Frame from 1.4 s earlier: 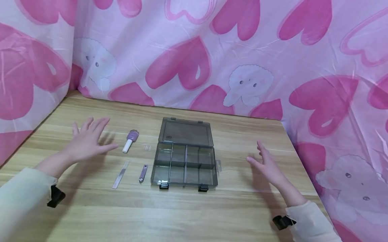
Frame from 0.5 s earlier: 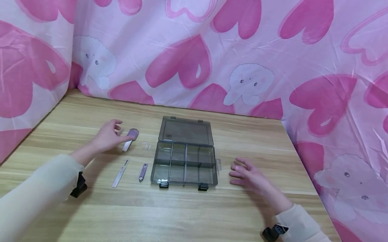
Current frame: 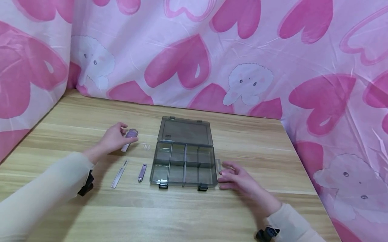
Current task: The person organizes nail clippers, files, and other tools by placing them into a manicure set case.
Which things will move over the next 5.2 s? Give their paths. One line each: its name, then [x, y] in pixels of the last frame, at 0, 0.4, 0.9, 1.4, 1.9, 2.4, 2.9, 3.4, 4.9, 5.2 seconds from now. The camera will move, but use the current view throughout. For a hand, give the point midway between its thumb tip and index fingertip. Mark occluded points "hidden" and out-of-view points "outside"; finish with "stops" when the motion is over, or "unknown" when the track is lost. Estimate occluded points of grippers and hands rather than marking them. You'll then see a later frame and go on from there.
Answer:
purple nail polish bottle with white cap: [130, 138] [130, 138] [131, 137] [136, 134] [150, 136] [169, 137] [186, 142] [196, 149] [201, 160] [201, 160]
left hand: [132, 133] [131, 135] [132, 135] [137, 134] [151, 136] [171, 137] [189, 143] [200, 150] [197, 142] [180, 137]
right hand: [223, 170] [217, 171] [217, 171] [215, 170] [215, 172] stops

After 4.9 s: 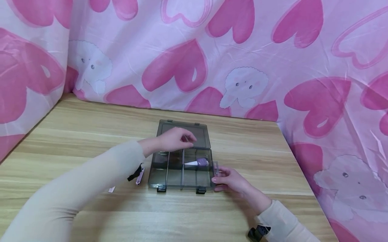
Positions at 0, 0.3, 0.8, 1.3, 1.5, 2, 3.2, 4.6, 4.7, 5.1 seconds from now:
clear false nail tip: [140, 149] [140, 149] [140, 149] [140, 149] [140, 149] [141, 148] [141, 144] [156, 138] [159, 138] [170, 143]
left hand: [195, 145] [178, 139] [152, 139] [141, 145] [141, 146] [141, 148] [140, 146] [154, 139] [157, 140] [168, 145]

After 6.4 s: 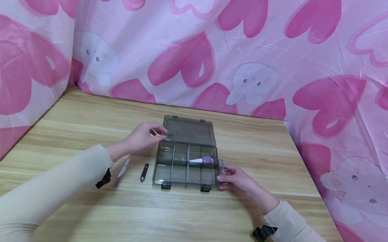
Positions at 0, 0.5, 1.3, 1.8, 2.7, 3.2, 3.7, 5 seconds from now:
clear false nail tip: [148, 146] [148, 146] [148, 146] [149, 144] [146, 140] [153, 134] [164, 135] [185, 147]
left hand: [166, 136] [148, 139] [148, 144] [148, 146] [145, 140] [151, 135] [161, 137] [184, 147]

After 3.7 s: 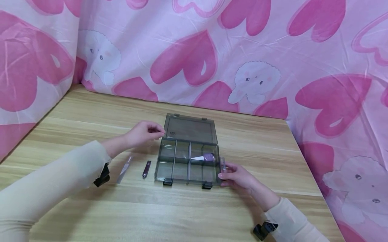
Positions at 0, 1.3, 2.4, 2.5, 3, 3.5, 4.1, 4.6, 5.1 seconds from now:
clear false nail tip: [166, 133] [186, 145] hidden hidden hidden hidden hidden hidden hidden
clear false nail tip: [153, 145] [153, 145] [153, 145] [153, 145] [153, 145] [153, 145] [149, 145] [147, 142] [147, 138]
left hand: [163, 135] [186, 145] [169, 136] [167, 136] [152, 139] [149, 146] [147, 147] [145, 144] [145, 140]

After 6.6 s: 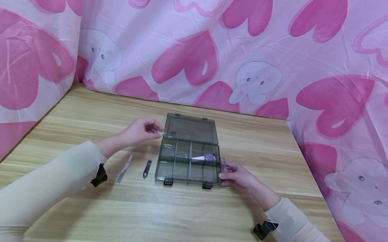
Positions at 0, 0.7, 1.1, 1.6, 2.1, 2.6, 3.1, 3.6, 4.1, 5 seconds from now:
metal nail clipper: [147, 169] [147, 169] [147, 169] [147, 169] [147, 169] [147, 169] [147, 169] [147, 169] [147, 170] [144, 158]
clear false nail tip: [162, 134] [178, 139] [183, 143] [187, 146] hidden hidden hidden hidden hidden hidden
left hand: [161, 134] [175, 141] [182, 144] [186, 147] [187, 148] [171, 146] [154, 153] [150, 166] [149, 170] [144, 161]

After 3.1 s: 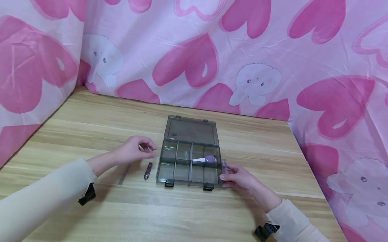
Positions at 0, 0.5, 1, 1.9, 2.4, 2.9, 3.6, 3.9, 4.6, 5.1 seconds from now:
metal nail clipper: [148, 171] [148, 171] [148, 171] [145, 160] [143, 154] [146, 148] [164, 149] [171, 153] [182, 162] [184, 169]
left hand: [155, 155] [150, 168] [150, 172] [145, 163] [145, 158] [148, 151] [165, 153] [172, 156] [183, 167] [185, 172]

